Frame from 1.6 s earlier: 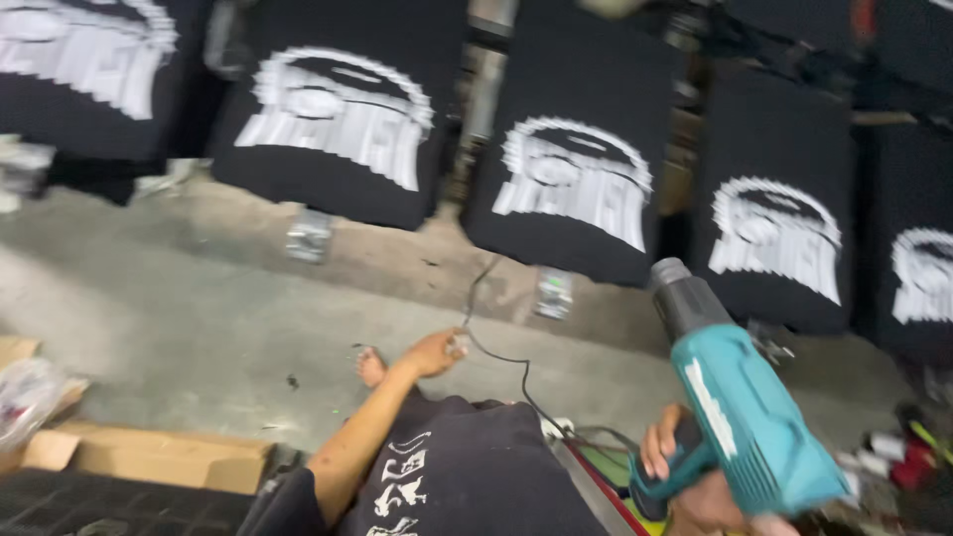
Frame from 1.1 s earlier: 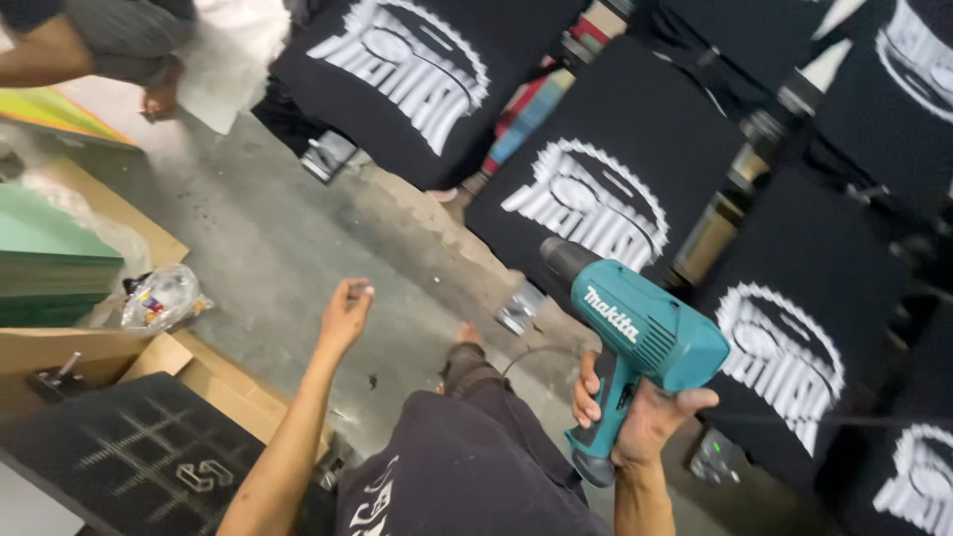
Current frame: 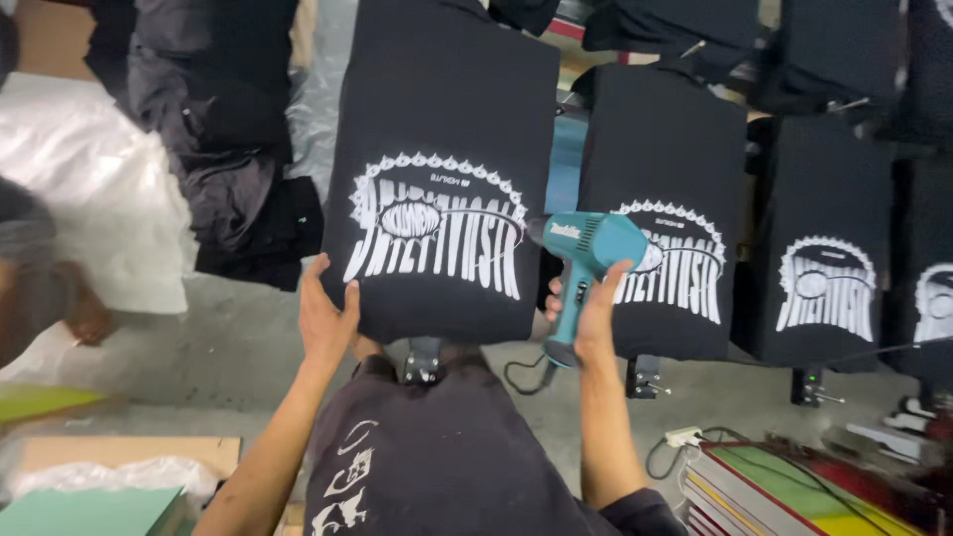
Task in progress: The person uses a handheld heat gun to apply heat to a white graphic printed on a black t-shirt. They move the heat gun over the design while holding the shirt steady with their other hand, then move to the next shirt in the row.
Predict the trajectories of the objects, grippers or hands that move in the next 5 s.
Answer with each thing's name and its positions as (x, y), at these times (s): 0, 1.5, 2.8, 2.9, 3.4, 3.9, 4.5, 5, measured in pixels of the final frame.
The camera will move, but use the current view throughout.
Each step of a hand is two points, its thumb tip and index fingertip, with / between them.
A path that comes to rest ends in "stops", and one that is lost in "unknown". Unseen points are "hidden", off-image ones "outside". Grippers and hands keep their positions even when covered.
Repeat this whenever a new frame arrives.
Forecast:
teal Makita heat gun: (587, 259) (555, 238) (550, 284) (550, 271) (561, 221) (561, 224) (556, 242) (554, 213)
left hand: (354, 294)/(323, 267) (353, 264)/(337, 245) (364, 271)/(345, 248) stops
right hand: (638, 270)/(563, 287) (593, 247)/(537, 272) (593, 289)/(534, 316) (592, 275)/(533, 303) (610, 226)/(544, 246) (605, 229)/(547, 256) (597, 248)/(542, 277) (594, 217)/(541, 243)

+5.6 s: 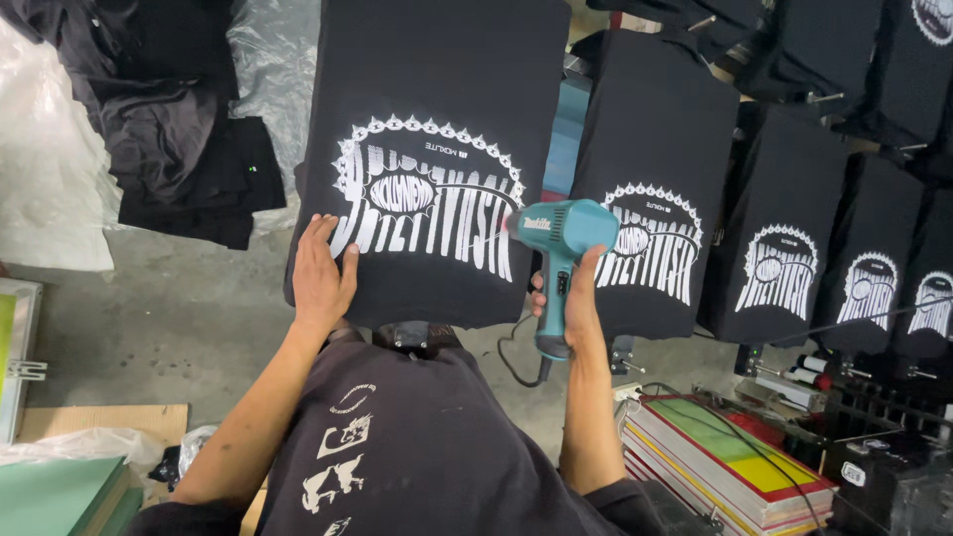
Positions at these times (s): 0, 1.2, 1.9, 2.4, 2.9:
teal Makita heat gun: (563, 244) (562, 299) (572, 221) (562, 206) (553, 271)
right hand: (611, 253)/(543, 274) (604, 304)/(543, 330) (616, 231)/(554, 254) (600, 219)/(537, 241) (587, 284)/(529, 315)

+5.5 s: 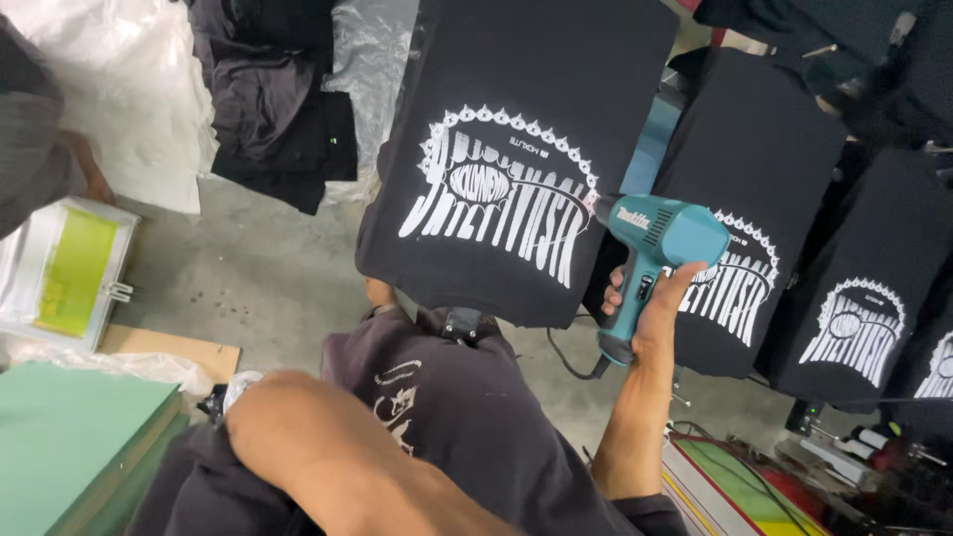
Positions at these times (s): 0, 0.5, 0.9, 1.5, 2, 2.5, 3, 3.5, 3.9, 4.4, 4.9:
teal Makita heat gun: (655, 247) (661, 239) (659, 254) (636, 234) (610, 272) (601, 303) (636, 224) (624, 212) (606, 276) (613, 249) (618, 206)
right hand: (709, 273)/(629, 276) (718, 275)/(632, 270) (711, 292)/(630, 287) (688, 260)/(598, 277) (651, 304)/(574, 318) (643, 329)/(564, 349) (684, 244)/(601, 264) (659, 235)/(589, 258) (645, 296)/(568, 324) (656, 269)/(578, 292) (653, 229)/(581, 255)

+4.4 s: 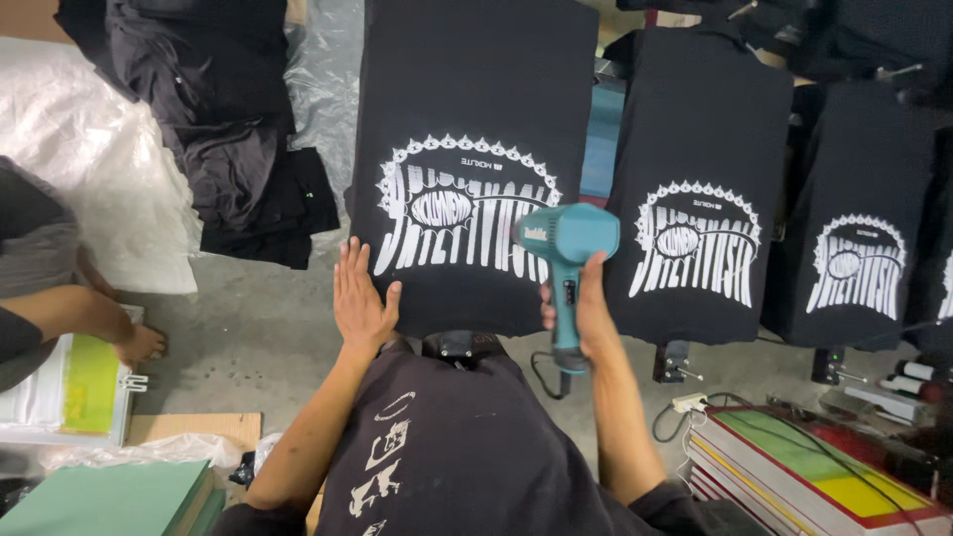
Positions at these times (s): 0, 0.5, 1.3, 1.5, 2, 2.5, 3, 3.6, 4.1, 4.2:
teal Makita heat gun: (567, 247) (562, 205) (552, 279) (553, 257) (560, 194) (534, 202) (527, 245) (521, 277) (525, 249) (525, 245)
right hand: (610, 257)/(546, 295) (597, 221)/(539, 259) (589, 291)/(530, 337) (592, 268)/(531, 314) (603, 199)/(542, 239) (576, 205)/(520, 245) (569, 246)/(521, 286) (563, 273)/(514, 322) (567, 246)/(519, 293) (567, 244)/(519, 290)

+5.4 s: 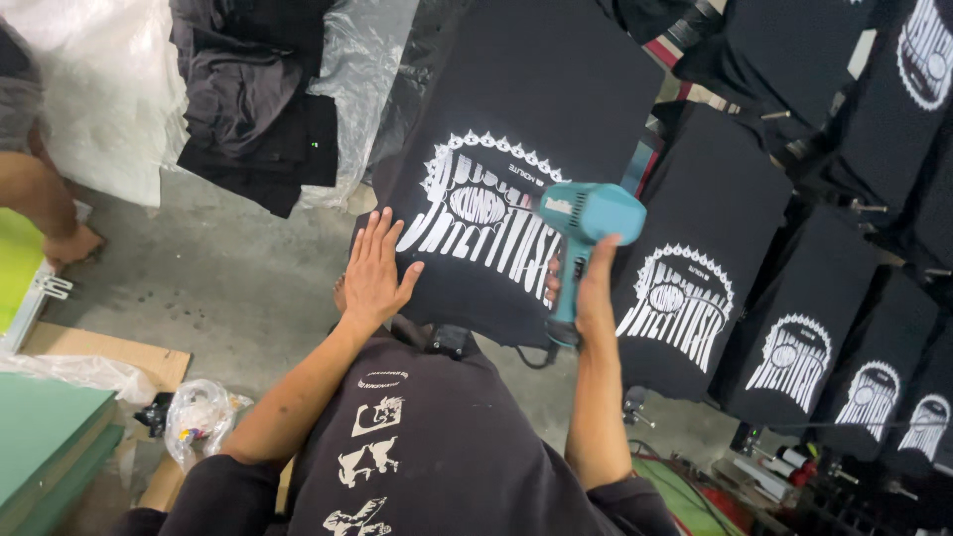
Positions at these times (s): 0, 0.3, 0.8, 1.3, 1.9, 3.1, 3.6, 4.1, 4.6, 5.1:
teal Makita heat gun: (584, 228) (586, 258) (582, 319) (612, 248) (596, 258) (616, 241) (595, 300) (596, 301) (630, 240) (600, 317)
left hand: (426, 270)/(402, 230) (433, 278)/(408, 229) (435, 291)/(407, 230) (435, 294)/(407, 230) (426, 289)/(410, 230) (418, 298)/(412, 231) stops
right hand: (620, 241)/(557, 267) (614, 272)/(552, 299) (614, 341)/(541, 360) (645, 267)/(575, 287) (618, 275)/(556, 295) (642, 262)/(570, 262) (624, 323)/(553, 329) (617, 326)/(548, 340) (649, 260)/(583, 267) (629, 340)/(560, 340)

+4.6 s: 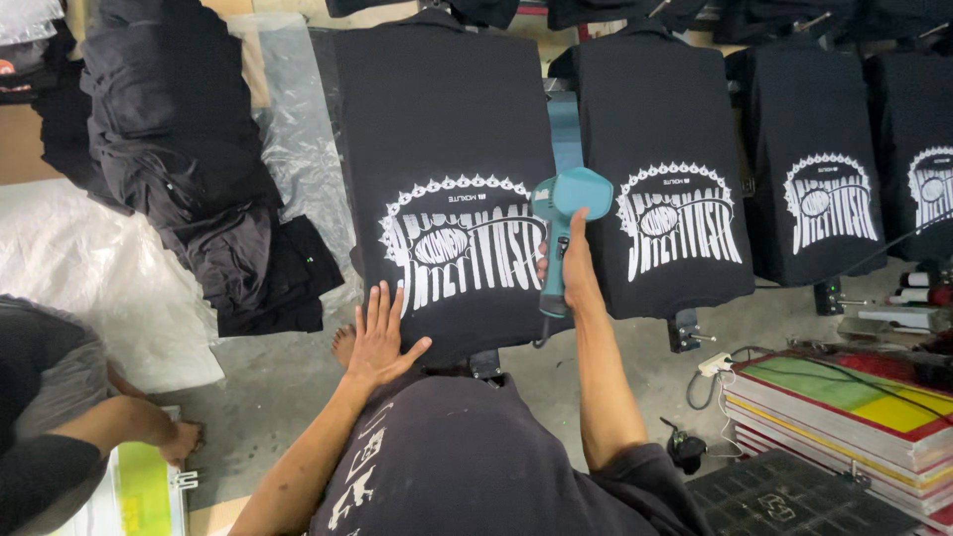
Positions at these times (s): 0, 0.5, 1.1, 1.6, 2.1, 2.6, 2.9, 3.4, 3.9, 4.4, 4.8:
teal Makita heat gun: (567, 210) (586, 284) (585, 247) (577, 233) (591, 295) (597, 282) (590, 245) (581, 206) (588, 268) (589, 276) (587, 242)
right hand: (590, 218)/(545, 253) (618, 290)/(566, 320) (623, 255)/(566, 285) (616, 236)/(559, 269) (626, 308)/(571, 341) (628, 293)/(576, 322) (624, 251)/(571, 282) (611, 211)/(559, 245) (621, 273)/(570, 304) (621, 288)/(570, 315) (623, 246)/(570, 275)

